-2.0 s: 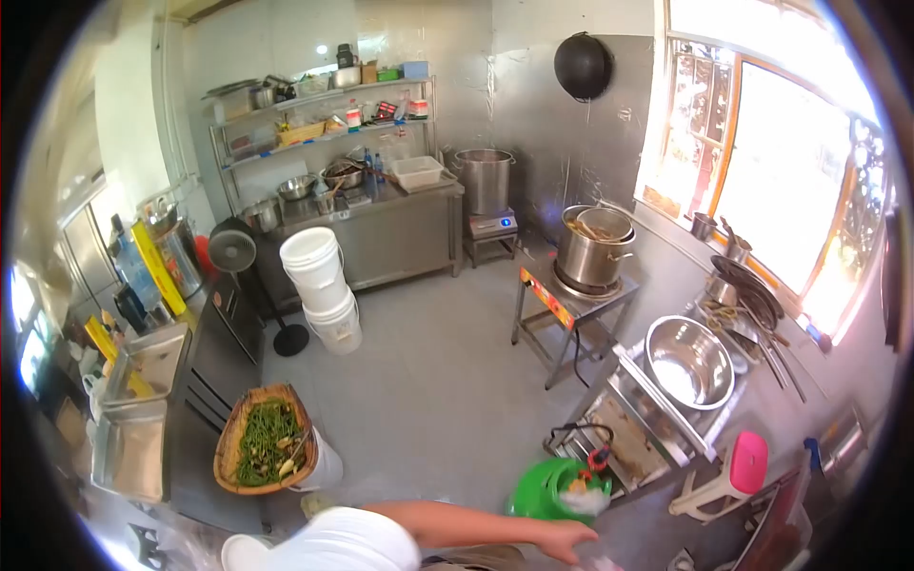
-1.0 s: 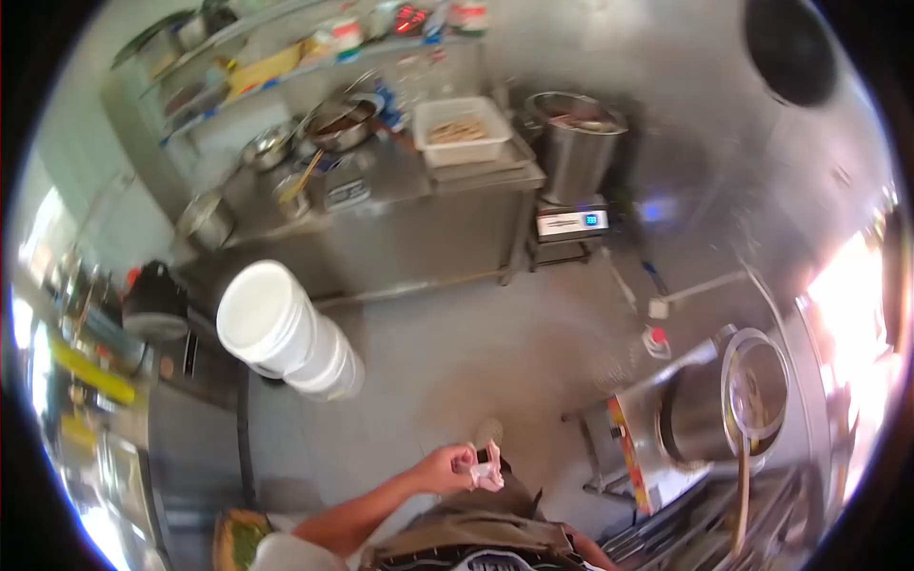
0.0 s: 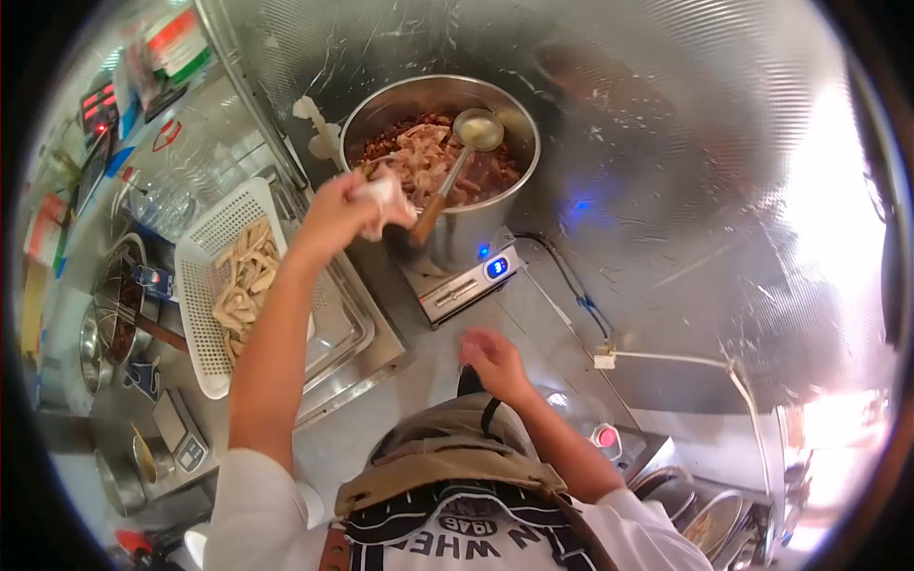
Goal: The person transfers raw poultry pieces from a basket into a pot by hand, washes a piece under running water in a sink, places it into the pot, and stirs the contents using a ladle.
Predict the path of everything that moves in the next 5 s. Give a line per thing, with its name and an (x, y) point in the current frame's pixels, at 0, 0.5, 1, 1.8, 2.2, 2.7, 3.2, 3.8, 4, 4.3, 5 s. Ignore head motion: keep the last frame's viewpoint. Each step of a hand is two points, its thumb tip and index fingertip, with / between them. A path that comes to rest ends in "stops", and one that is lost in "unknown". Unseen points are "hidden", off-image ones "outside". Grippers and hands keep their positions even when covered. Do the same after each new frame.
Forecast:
raw poultry piece: (386, 200) (420, 158) (463, 175) (472, 174) stops
steel ladle with wooden handle: (451, 177) (479, 139) (545, 58) (473, 51) (430, 82) (429, 131) (472, 116) (472, 114) (471, 102) (458, 78) (461, 97)
left hand: (377, 215)/(376, 203) (444, 148)/(430, 149) (476, 160)/(465, 155) (399, 352)/(407, 373) (395, 384)/(397, 396) (462, 305)/(470, 311) (450, 295)/(457, 299) (460, 298)/(468, 305) (468, 327)/(471, 333) (455, 352)/(461, 356) (435, 390)/(440, 391)
right hand: (468, 352)/(470, 334) (449, 212)/(441, 194) (540, 59)/(542, 52) outside/(484, 9) (431, 58)/(440, 58) (440, 97)/(453, 102) (483, 86)/(505, 90) (484, 81)/(507, 85) (477, 46)/(502, 53) (469, 21)/(481, 29) (470, 93)/(480, 95)

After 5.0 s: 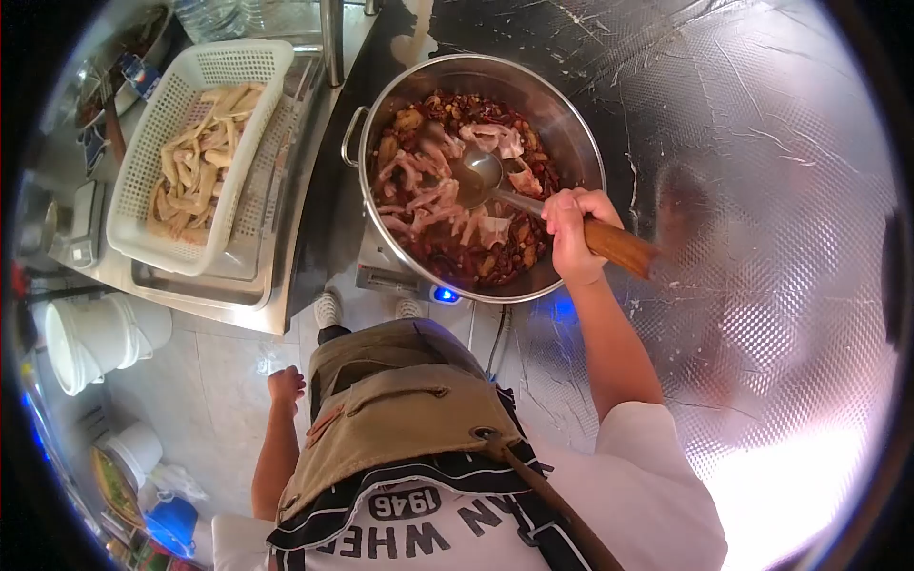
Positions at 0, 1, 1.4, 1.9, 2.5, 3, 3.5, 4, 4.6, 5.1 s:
steel ladle with wooden handle: (540, 208) (566, 221) (554, 226) (546, 192) (522, 95) (489, 104) (513, 69) (487, 49) (463, 55) (392, 88)
left hand: (295, 370)/(298, 374) (295, 386)/(297, 389) (298, 373)/(300, 375) (297, 390)/(298, 391) (297, 388)/(299, 388) (300, 388)/(300, 394) (299, 404)/(299, 408) (297, 397)/(298, 398) stops
right hand: (561, 200)/(569, 214) (640, 193)/(642, 204) (596, 194)/(601, 209) (521, 171)/(547, 180) (547, 36)/(550, 54) (502, 45)/(510, 63) outside/(559, 3) outside outside (340, 86)/(364, 83)

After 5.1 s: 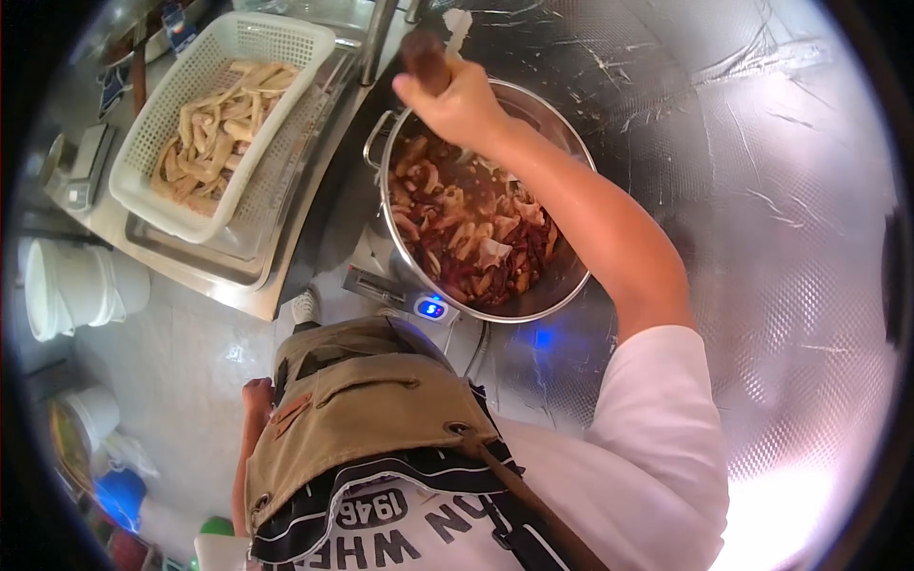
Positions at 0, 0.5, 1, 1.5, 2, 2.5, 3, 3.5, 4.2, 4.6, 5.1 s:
steel ladle with wooden handle: (446, 100) (589, 129) (595, 181) (546, 221) (622, 265) (615, 264) (633, 272) (622, 327) (623, 273) (533, 289) (614, 261)
left hand: (268, 382)/(270, 384) (267, 387)/(268, 391) (270, 380)/(267, 385) (268, 378)/(270, 383) (265, 368)/(265, 370) (269, 355)/(271, 356) (269, 358)/(269, 362) (267, 350)/(269, 352) (271, 344)/(272, 346) (274, 338)/(275, 340) (272, 346)/(273, 348)
right hand: (399, 86)/(418, 88) (626, 78)/(625, 93) (633, 148)/(629, 162) (519, 242)/(536, 244) (676, 256)/(675, 266) (650, 247)/(646, 255) (648, 290)/(662, 291) (653, 350)/(668, 351) (614, 311)/(635, 311) (488, 351)/(507, 346) (621, 276)/(638, 288)

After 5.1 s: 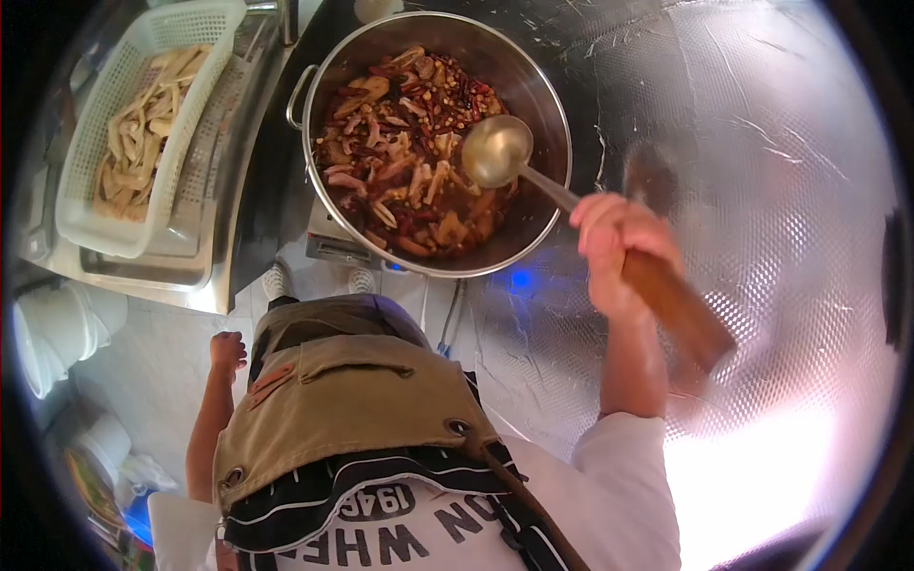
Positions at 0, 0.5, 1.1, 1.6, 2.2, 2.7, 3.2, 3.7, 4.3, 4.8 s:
steel ladle with wooden handle: (574, 204) (562, 190) (481, 228) (539, 246) (469, 176) (416, 237) (505, 256) (492, 294) (528, 143) (483, 211)
left hand: (238, 336)/(240, 338) (239, 331)/(241, 332) (238, 344)/(240, 344) (233, 346)/(235, 346) (232, 348)/(233, 350) (232, 351)/(234, 352) stops
right hand: (585, 224)/(609, 240) (610, 175)/(609, 190) (447, 313)/(454, 308) (612, 248)/(620, 253) (505, 155)/(516, 170) (411, 254)/(434, 264) (533, 276)/(554, 284) (463, 369)/(497, 370) (565, 112)/(566, 131) (440, 294)/(467, 285)

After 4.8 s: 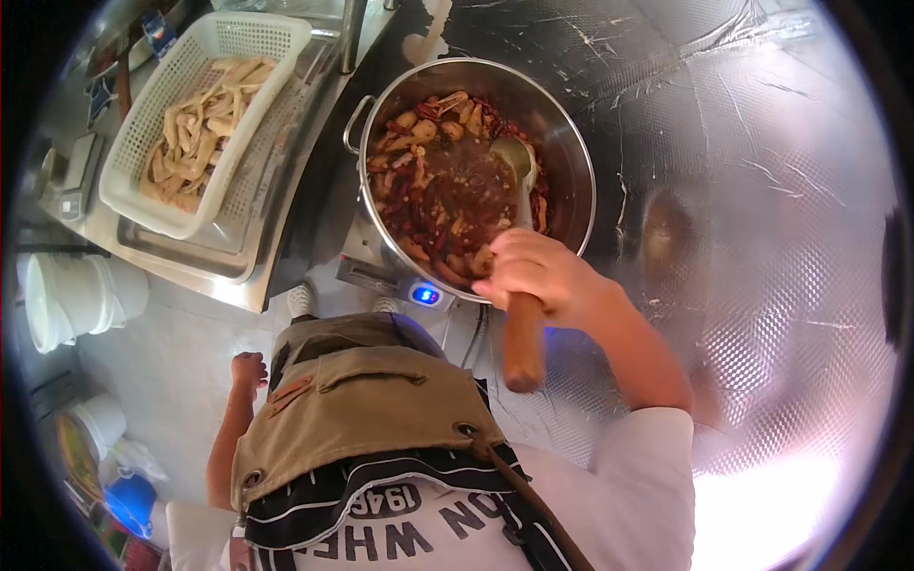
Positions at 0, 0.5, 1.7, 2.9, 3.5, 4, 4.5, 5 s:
steel ladle with wooden handle: (524, 228) (527, 190) (532, 83) (630, 169) (597, 179) (644, 245) (610, 258) (624, 277)
left hand: (260, 358)/(261, 359) (257, 351)/(260, 351) (256, 361)/(257, 361) (259, 342)/(259, 342) stops
right hand: (484, 295)/(507, 289) (563, 173)/(571, 183) (572, 27)/(579, 40) (694, 155)/(687, 164) (643, 161)/(631, 170) (706, 251)/(690, 257) (669, 269)/(655, 274) (696, 299)/(680, 312)

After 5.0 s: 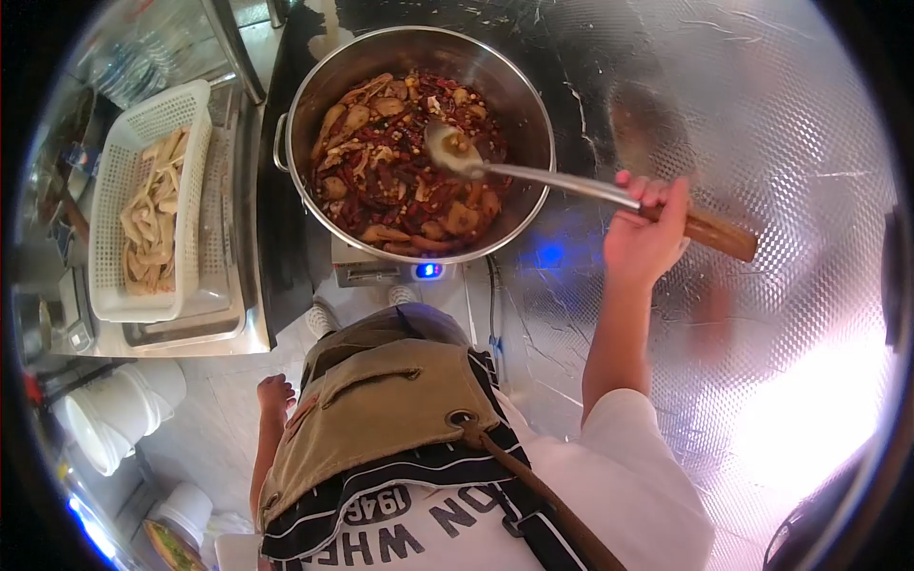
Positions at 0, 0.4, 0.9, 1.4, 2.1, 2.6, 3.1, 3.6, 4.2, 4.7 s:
steel ladle with wooden handle: (583, 186) (536, 209) (585, 184) (516, 248) (446, 140) (389, 214) (396, 130) (373, 168) (348, 49) (386, 71)
left hand: (284, 378)/(286, 378) (284, 382)/(286, 383) (283, 385)/(285, 387) (284, 382)/(285, 382) (289, 397)/(290, 399) stops
right hand: (676, 182)/(662, 203) (593, 192)/(590, 214) (710, 175)/(698, 191) (564, 254)/(573, 256) (477, 87)/(500, 99) (379, 246)/(400, 248) (441, 80)/(458, 83) (360, 169)/(380, 167) outside (396, 17)/(407, 23)

